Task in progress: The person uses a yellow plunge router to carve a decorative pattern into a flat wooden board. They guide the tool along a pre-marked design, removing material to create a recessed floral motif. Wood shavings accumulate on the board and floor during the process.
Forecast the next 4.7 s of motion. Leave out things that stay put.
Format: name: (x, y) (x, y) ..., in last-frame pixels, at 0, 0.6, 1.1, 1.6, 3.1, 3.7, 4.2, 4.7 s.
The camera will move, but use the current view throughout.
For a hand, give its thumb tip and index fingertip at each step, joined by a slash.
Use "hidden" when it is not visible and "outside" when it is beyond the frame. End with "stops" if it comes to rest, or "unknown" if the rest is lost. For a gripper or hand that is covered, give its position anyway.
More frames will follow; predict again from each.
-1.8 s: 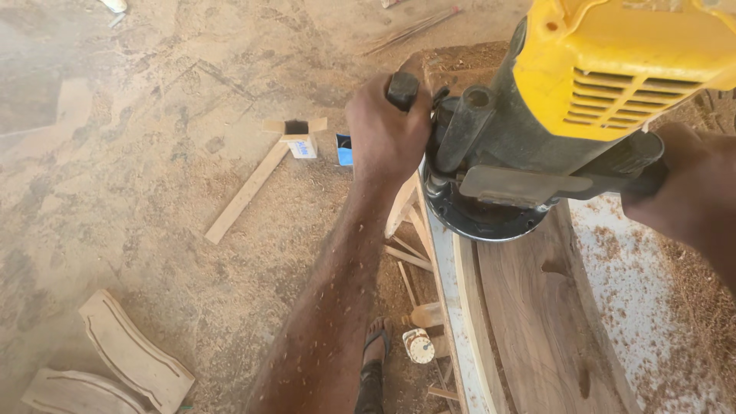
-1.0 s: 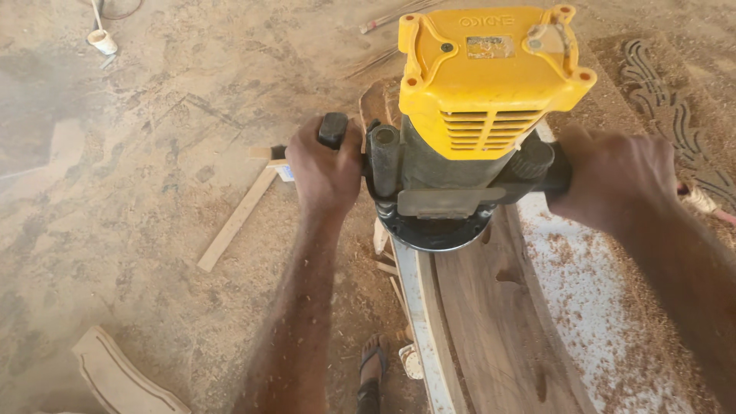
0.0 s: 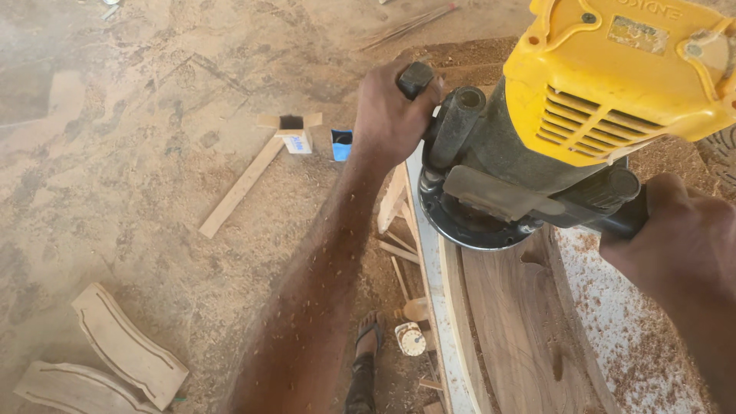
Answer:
yellow plunge router: (552, 138) (546, 136) (534, 125) (519, 119) (504, 111) (511, 108) stops
left hand: (438, 82)/(421, 96) (422, 90)/(412, 109) (406, 93)/(397, 110) (390, 96)/(384, 114) (399, 86)/(390, 103) (409, 78)/(400, 98) (417, 76)/(406, 94) (425, 70)/(412, 89)
right hand: (613, 227)/(649, 211) (603, 202)/(632, 183) (588, 184)/(609, 158) (582, 172)/(599, 148) (584, 177)/(604, 157) (588, 182)/(611, 167) (588, 181)/(614, 176) (592, 186)/(618, 181)

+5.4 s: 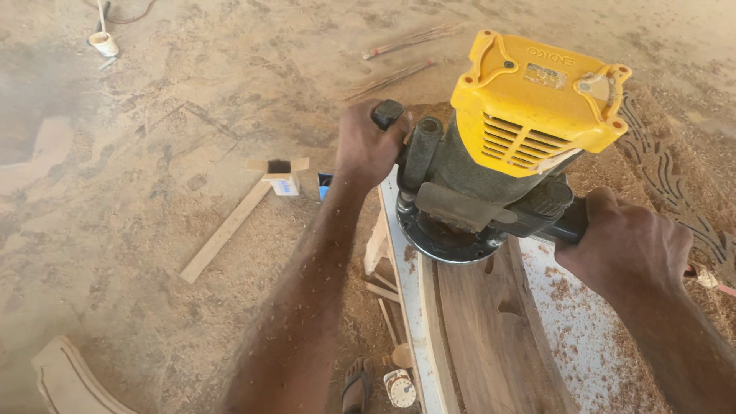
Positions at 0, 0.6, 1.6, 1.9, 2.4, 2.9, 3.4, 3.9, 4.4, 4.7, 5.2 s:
yellow plunge router: (500, 158) (504, 156) (500, 145) (506, 145) (508, 137) (499, 154) (506, 204) (484, 283) outside outside outside
left hand: (405, 117)/(395, 135) (409, 115)/(396, 131) (401, 117)/(390, 130) (400, 116)/(391, 130) (401, 111)/(395, 125) (401, 128)/(394, 142) (401, 179)/(395, 188) (370, 258)/(363, 266) outside (233, 406)/(236, 402) outside
right hand: (567, 233)/(595, 230) (569, 235)/(597, 233) (568, 220)/(585, 201) (570, 220)/(590, 207) (562, 204)/(585, 191) (559, 218)/(579, 211) (565, 267)/(587, 257) (545, 341)/(575, 337) outside outside outside

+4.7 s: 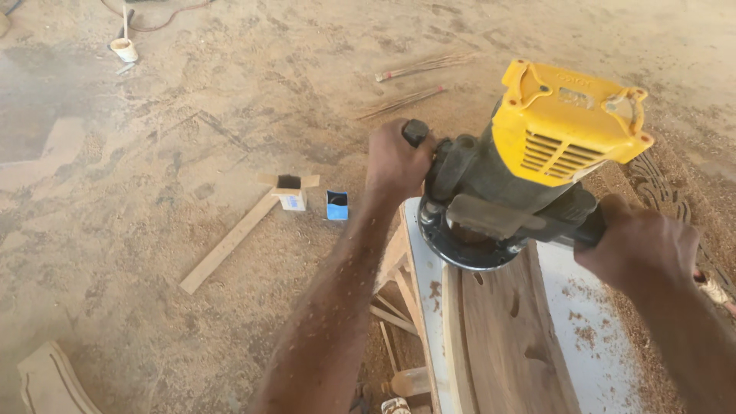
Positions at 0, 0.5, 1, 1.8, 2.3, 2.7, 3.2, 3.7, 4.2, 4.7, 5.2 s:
yellow plunge router: (535, 168) (510, 226) (506, 298) outside outside outside outside outside outside outside outside
left hand: (432, 127)/(424, 137) (396, 201)/(389, 205) (362, 268)/(359, 272) outside outside outside outside outside outside outside outside
right hand: (580, 232)/(603, 225) (561, 286)/(584, 276) (572, 369)/(596, 351) outside outside outside outside outside outside outside outside

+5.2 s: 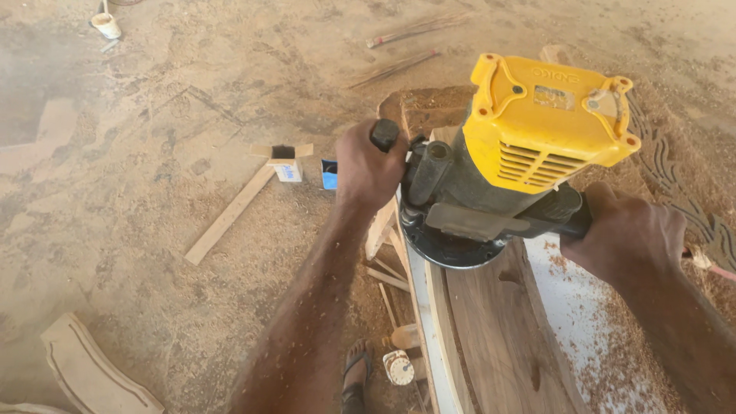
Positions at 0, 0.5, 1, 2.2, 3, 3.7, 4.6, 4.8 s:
yellow plunge router: (508, 171) (505, 172) (503, 173) (495, 170) (504, 170) (512, 172) (524, 181) (524, 181)
left hand: (398, 137)/(392, 150) (397, 136)/(388, 148) (395, 137)/(387, 149) (386, 137)/(376, 151) (398, 129)/(389, 142) (410, 128)/(399, 142) (414, 133)/(402, 141) (408, 135)/(397, 142)
right hand: (563, 226)/(591, 220) (561, 226)/(585, 213) (560, 224)/(580, 200) (554, 212)/(574, 197) (558, 224)/(588, 217) (568, 234)/(595, 229) (578, 241)/(611, 241) (582, 239)/(610, 233)

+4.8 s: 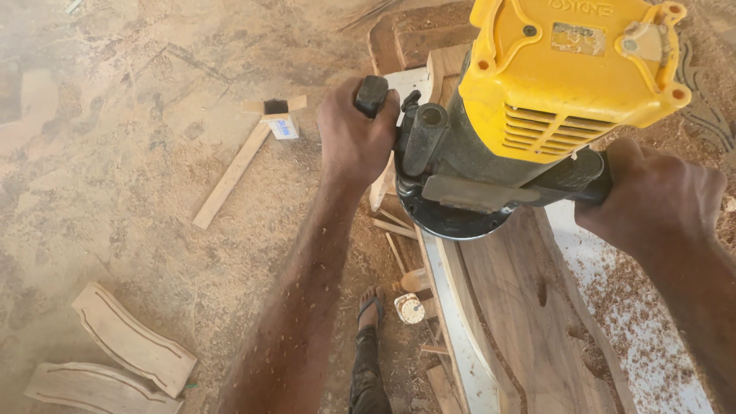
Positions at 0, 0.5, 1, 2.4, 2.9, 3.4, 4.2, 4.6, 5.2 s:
yellow plunge router: (523, 136) (533, 135) (527, 133) (519, 133) (526, 129) (523, 131) (503, 108) (490, 103) (475, 99)
left hand: (392, 93)/(381, 101) (381, 101)/(371, 114) (368, 104)/(358, 118) (342, 106)/(338, 128) (337, 109)/(335, 138) (336, 115)/(333, 133) (331, 99)/(329, 120) (329, 95)/(326, 115) (324, 90)/(321, 114)
right hand: (586, 193)/(617, 185) (596, 195)/(620, 154) (588, 181)/(616, 155) (595, 171)/(608, 153) (591, 158)/(599, 135) (587, 153)/(592, 130) (570, 143)/(569, 118) (565, 140)/(570, 106) (564, 141)/(586, 117)

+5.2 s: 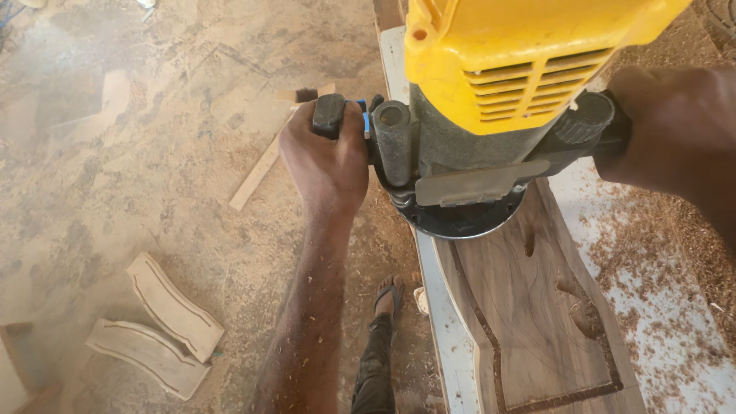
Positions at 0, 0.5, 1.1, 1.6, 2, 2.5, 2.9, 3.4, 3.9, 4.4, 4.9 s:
yellow plunge router: (500, 109) (470, 115) (432, 110) (430, 90) (435, 87) (443, 83) (445, 80) (442, 76) (434, 78) (451, 79) (462, 93)
left hand: (350, 105)/(348, 126) (341, 109)/(341, 132) (339, 101)/(337, 118) (330, 84)/(330, 83) (329, 83)/(328, 89) (332, 77)/(333, 87) (334, 76)/(336, 94) (333, 77)/(335, 96) (336, 77)/(339, 102) (337, 76)/(338, 84) (346, 78)/(347, 92)
right hand: (605, 150)/(631, 125) (600, 153)/(617, 134) (584, 156)/(594, 117) (583, 136)/(592, 98) (585, 139)/(595, 98) (587, 136)/(596, 99) (590, 133)/(602, 98) (592, 133)/(602, 93) (589, 125)/(596, 92) (597, 133)/(608, 97) (608, 130)/(618, 101)

